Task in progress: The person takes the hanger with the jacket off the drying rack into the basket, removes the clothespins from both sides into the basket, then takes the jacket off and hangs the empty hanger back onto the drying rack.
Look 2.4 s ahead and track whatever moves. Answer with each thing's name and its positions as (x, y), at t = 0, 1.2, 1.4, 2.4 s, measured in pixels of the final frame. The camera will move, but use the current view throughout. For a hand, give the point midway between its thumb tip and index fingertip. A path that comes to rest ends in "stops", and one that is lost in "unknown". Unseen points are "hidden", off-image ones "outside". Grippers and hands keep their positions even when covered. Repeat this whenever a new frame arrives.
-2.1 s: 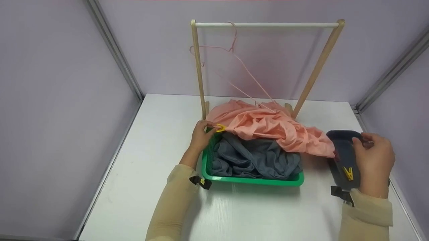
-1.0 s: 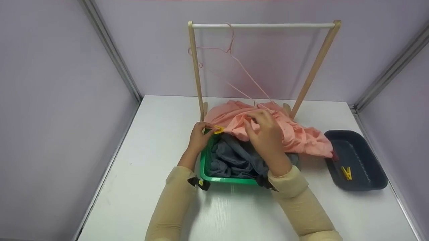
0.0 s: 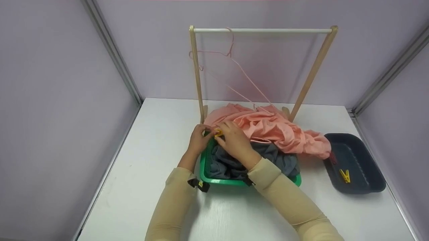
yellow clothespin: (219, 133) (219, 129) (220, 127) (235, 109)
right hand: (215, 132) (215, 132) (216, 130) (234, 108)

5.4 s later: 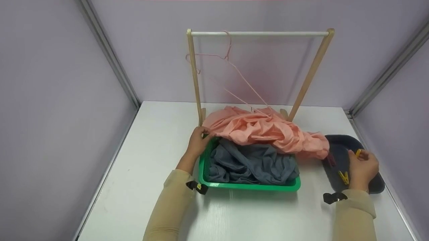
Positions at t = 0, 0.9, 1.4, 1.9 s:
yellow clothespin: (358, 154) (335, 161) stops

